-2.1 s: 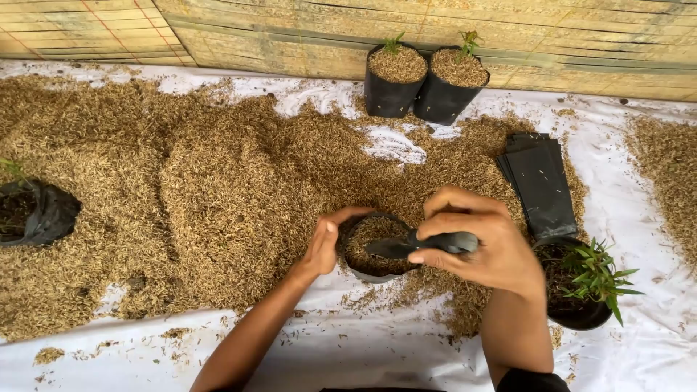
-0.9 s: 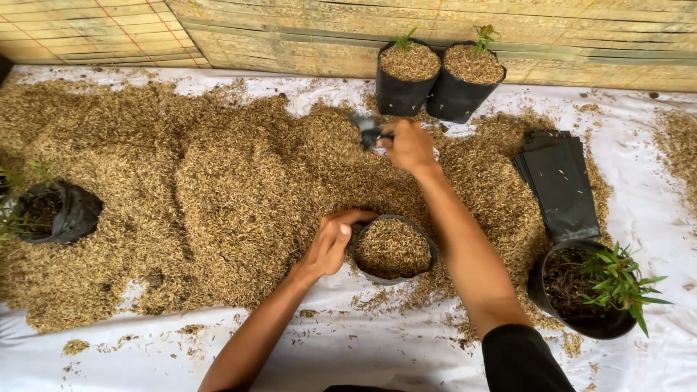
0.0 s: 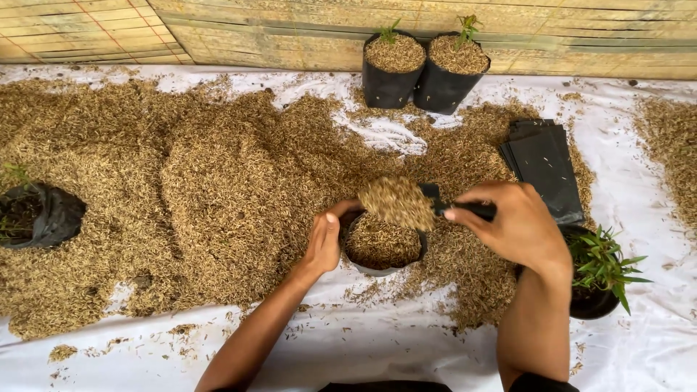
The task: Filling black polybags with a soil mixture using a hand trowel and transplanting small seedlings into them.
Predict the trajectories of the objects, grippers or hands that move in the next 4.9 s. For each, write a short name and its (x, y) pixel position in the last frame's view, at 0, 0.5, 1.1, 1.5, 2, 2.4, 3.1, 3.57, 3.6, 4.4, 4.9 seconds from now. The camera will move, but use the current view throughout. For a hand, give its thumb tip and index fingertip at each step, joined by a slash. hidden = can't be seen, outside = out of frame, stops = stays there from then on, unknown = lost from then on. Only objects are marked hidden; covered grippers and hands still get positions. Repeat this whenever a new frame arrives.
black hand trowel: (432, 205) (422, 232) (487, 210) (397, 188) (441, 204) (433, 214) (430, 229) (413, 240) (413, 240) (422, 229) (438, 243)
left hand: (324, 212)/(368, 208) (333, 216)/(379, 204) (337, 219)/(383, 206) (332, 228)/(376, 208) (378, 280)/(363, 207) (336, 250)/(368, 203) (330, 219)/(386, 204) (354, 190)/(362, 188) (354, 190)/(362, 186) (348, 189)/(407, 207) (338, 228)/(390, 207)
right hand: (448, 211)/(449, 206) (440, 237)/(441, 223) (509, 218)/(523, 215) (408, 196)/(411, 194) (465, 209)/(457, 203) (437, 216)/(452, 192) (442, 245)/(443, 233) (428, 252)/(424, 248) (425, 253)/(419, 249) (437, 248)/(424, 244) (448, 263)/(443, 242)

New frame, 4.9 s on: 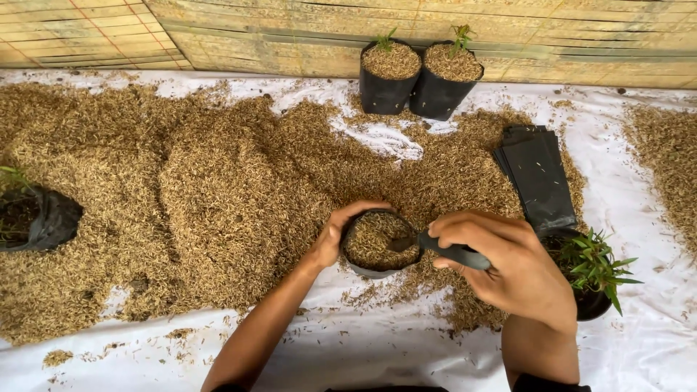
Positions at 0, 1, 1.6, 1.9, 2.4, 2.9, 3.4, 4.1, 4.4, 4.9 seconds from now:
black hand trowel: (431, 244) (428, 154) (378, 165) (416, 182) (421, 228) (436, 231) (442, 221) (424, 235) (409, 244) (405, 246)
left hand: (334, 231)/(385, 210) (318, 229)/(364, 211) (309, 230)/(357, 212) (302, 218)/(349, 206) (332, 227)/(371, 208) (333, 226)/(380, 210) (351, 275)/(355, 203) (323, 238)/(366, 200) (326, 256)/(366, 196) (387, 282)/(357, 200)
right hand: (442, 264)/(436, 243) (443, 148)/(460, 148) (399, 175)/(395, 165) (449, 193)/(437, 186) (450, 236)/(442, 220) (474, 238)/(459, 223) (456, 228)/(460, 212) (471, 240)/(437, 245) (473, 239)/(437, 266) (448, 241)/(419, 265)

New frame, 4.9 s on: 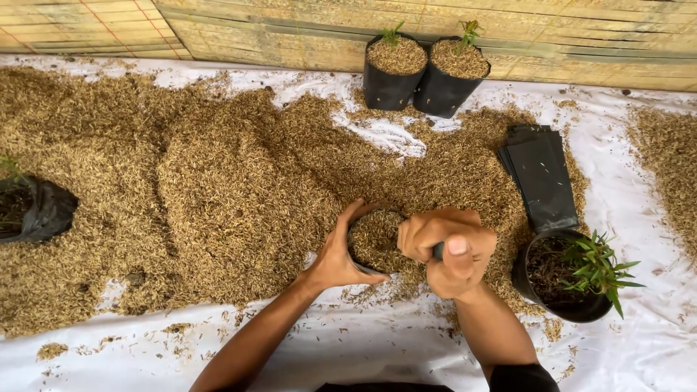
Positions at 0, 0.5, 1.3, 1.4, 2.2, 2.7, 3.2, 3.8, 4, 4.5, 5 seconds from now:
black hand trowel: (414, 246) (402, 237) (395, 226) (401, 229) (404, 237) (409, 241) (411, 241) (426, 234) (417, 242) stops
left hand: (391, 281)/(362, 197) (388, 277)/(363, 197) (386, 276)/(372, 196) (381, 275)/(369, 195) (338, 218)/(391, 204) (342, 222)/(395, 203) (344, 218)/(396, 201) (330, 203)/(390, 186) (324, 182)/(388, 187) (336, 177)/(379, 167) (337, 190)/(399, 196)
right hand: (460, 243)/(428, 266) (453, 237)/(419, 255) (438, 205)/(410, 236) (432, 221)/(409, 245) (426, 230)/(413, 253) (434, 233)/(416, 257) (441, 239)/(423, 261) (452, 247)/(451, 261) (441, 242)/(434, 261) (434, 250)/(427, 266) (436, 249)/(432, 265)

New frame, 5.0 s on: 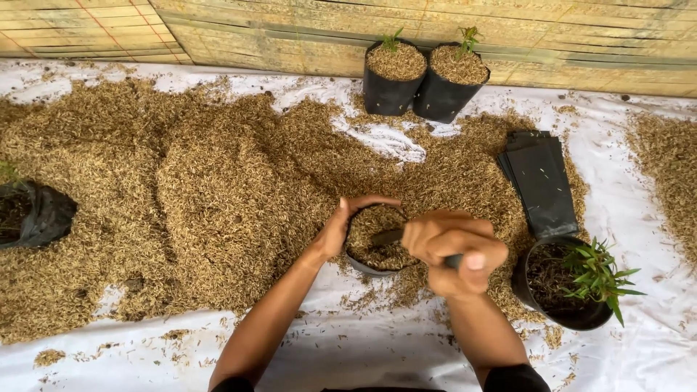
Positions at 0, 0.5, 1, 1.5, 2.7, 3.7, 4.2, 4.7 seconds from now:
black hand trowel: (413, 244) (422, 240) (410, 249) (411, 251) (397, 234) (401, 230) (485, 217) (451, 180)
left hand: (336, 194)/(398, 201) (337, 191)/(399, 202) (340, 196)/(397, 195) (335, 203)/(401, 198) (348, 201)/(402, 201) (357, 205)/(406, 206) (322, 174)/(356, 205) (365, 187)/(378, 191)
right hand: (436, 255)/(431, 271) (454, 256)/(442, 273) (435, 245)/(416, 265) (439, 241)/(418, 265) (431, 220)/(406, 246) (436, 212)/(412, 239) (582, 225)/(507, 229) (479, 168)/(469, 173)

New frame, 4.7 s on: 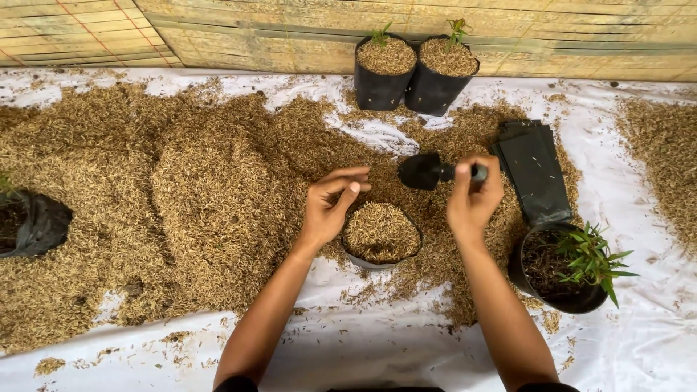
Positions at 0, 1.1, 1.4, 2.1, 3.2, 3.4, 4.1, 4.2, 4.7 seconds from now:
black hand trowel: (441, 172) (429, 204) (429, 204) (429, 204) (429, 204) (429, 204) (435, 207) (435, 208) (429, 175)
leafy green seedling: (588, 256) (585, 248) (573, 239) (554, 251) (591, 269) (503, 223) (381, 179) (382, 184) (378, 186)
left hand: (357, 183)/(370, 186) (352, 183)/(362, 187) (351, 183)/(361, 188) (349, 183)/(361, 187) (356, 186)/(367, 187) (402, 222)/(407, 213) (384, 199)/(389, 202) (381, 200)/(389, 202) (374, 201)/(383, 204)
right hand: (468, 159)/(458, 165) (525, 257)/(535, 248) (530, 247)/(547, 261) (545, 246)/(547, 247) (550, 266)/(554, 276) (473, 237)/(482, 240) (433, 236)/(456, 215) (435, 237)/(449, 217) (428, 181)/(431, 168)

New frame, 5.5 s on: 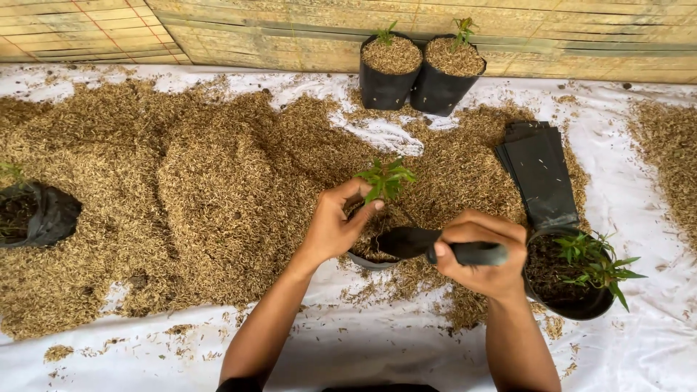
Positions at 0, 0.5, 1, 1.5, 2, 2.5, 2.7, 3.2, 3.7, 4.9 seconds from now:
black hand trowel: (436, 247) (425, 244) (425, 244) (436, 225) (451, 214) (451, 195) (460, 202) (456, 225) (442, 248) (437, 241)
leafy green seedling: (383, 183) (379, 182) (384, 185) (359, 200) (392, 241) (384, 223) (380, 218) (383, 212) (386, 209) (377, 213)
left hand: (379, 202)/(382, 200) (379, 203)/(379, 203) (378, 208)/(379, 206) (364, 219)/(366, 216) (374, 238)/(373, 242) (369, 228)/(366, 228) (368, 223)/(366, 222) (370, 222)/(368, 220) (374, 223)/(372, 222) (375, 236)/(370, 224)
right hand: (433, 237)/(441, 251) (422, 232)/(431, 247) (421, 232)/(428, 248) (438, 208)/(444, 222) (444, 193)/(448, 211) (455, 171)/(451, 189) (466, 175)/(467, 204) (457, 200)/(466, 233) (443, 231)/(449, 247) (429, 247)/(439, 256)

